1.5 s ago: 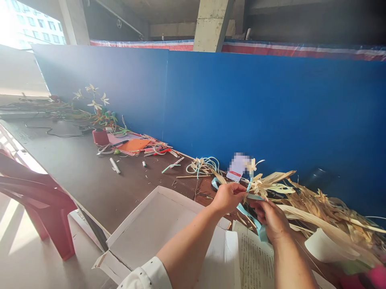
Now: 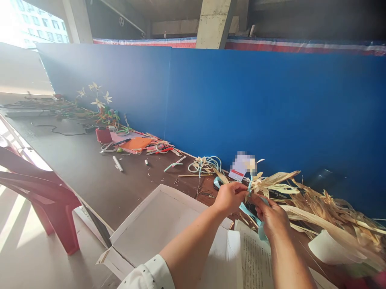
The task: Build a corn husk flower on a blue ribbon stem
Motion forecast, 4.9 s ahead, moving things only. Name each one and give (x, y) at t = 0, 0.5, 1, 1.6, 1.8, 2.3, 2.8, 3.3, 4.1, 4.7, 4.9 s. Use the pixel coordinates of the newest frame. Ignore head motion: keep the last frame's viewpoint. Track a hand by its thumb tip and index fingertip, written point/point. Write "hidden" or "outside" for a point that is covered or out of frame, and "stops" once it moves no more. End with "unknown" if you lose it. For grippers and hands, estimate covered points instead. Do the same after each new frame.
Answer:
corn husk flower sprig: (252, 183) (252, 182) (253, 183) (250, 181) (248, 181) (250, 180) (248, 179) (248, 180) (246, 180) (242, 179) (242, 179)
light blue ribbon: (255, 215) (257, 216) (257, 216) (253, 215) (251, 213) (251, 213) (248, 211) (248, 211) (246, 208) (244, 207) (243, 207)
right hand: (251, 194)/(254, 194) (252, 197)/(254, 195) (256, 193)/(256, 192) (254, 191)/(254, 191) (253, 191)/(252, 189) (252, 190)/(250, 190) (251, 191)/(251, 190) (249, 192)/(251, 191) (246, 194)/(247, 191) stops

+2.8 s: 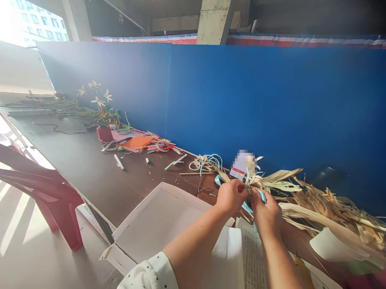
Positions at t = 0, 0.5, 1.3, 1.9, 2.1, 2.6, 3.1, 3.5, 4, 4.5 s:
corn husk flower sprig: (250, 177) (249, 178) (247, 178) (244, 177) (243, 177) (241, 177) (242, 176) (243, 175) (248, 177) (251, 179)
light blue ribbon: (249, 209) (249, 209) (247, 206) (245, 204) (244, 205) (240, 199) (240, 198) (241, 203) (242, 207) (242, 208)
left hand: (246, 190)/(247, 189) (244, 190)/(246, 188) (243, 188)/(246, 188) (244, 186)/(244, 190) (244, 186)/(244, 188) (243, 185)/(241, 185) (244, 184)/(241, 185) (242, 182)/(241, 183) (247, 186)/(246, 186) (248, 187)/(248, 187)
right hand: (252, 189)/(252, 188) (251, 189)/(252, 189) (247, 192)/(249, 189) (249, 194)/(248, 190) (248, 195)/(246, 190) (241, 195)/(239, 189) (238, 194)/(237, 188) (255, 192)/(252, 191) (244, 194)/(245, 187) (250, 191)/(247, 190)

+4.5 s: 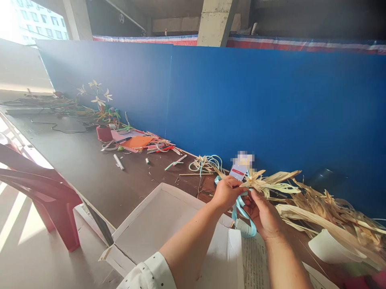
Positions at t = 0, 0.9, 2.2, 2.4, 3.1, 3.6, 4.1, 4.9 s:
right hand: (250, 192)/(247, 191) (255, 195)/(254, 193) (248, 194)/(247, 191) (247, 194)/(245, 190) (248, 193)/(248, 194) (248, 194)/(249, 195) (250, 196)/(251, 195) (250, 192)/(251, 187)

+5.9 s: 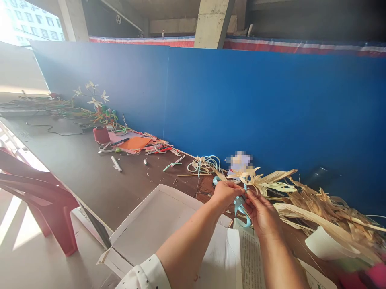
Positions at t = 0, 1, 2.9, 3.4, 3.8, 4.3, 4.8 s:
corn husk flower sprig: (247, 178) (253, 177) (246, 185) (257, 180) (257, 179) (260, 179) (276, 177)
left hand: (245, 191)/(243, 192) (249, 192)/(248, 191) (252, 194)/(247, 196) (249, 194)/(245, 195) (245, 194)/(244, 194) (240, 193)/(243, 194) (246, 193)/(236, 182)

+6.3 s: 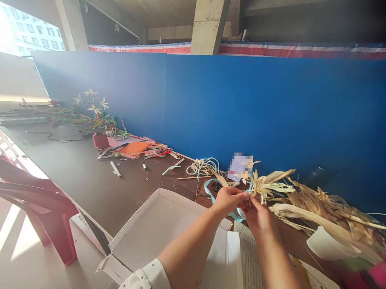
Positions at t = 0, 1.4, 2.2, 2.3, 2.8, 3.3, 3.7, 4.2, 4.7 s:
left hand: (250, 193)/(245, 198) (244, 198)/(242, 200) (252, 201)/(242, 200) (251, 200)/(241, 199) unknown

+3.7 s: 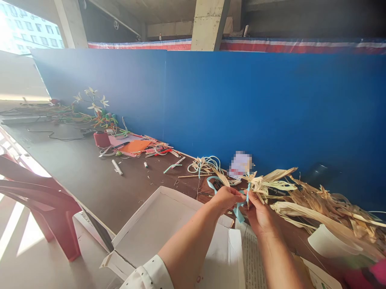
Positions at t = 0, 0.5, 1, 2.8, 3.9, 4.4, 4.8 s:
left hand: (253, 197)/(243, 200) (248, 198)/(246, 200) (248, 202)/(245, 202) (243, 193)/(243, 191) (246, 191)/(246, 190) (242, 192)/(243, 192) (242, 193)/(239, 195)

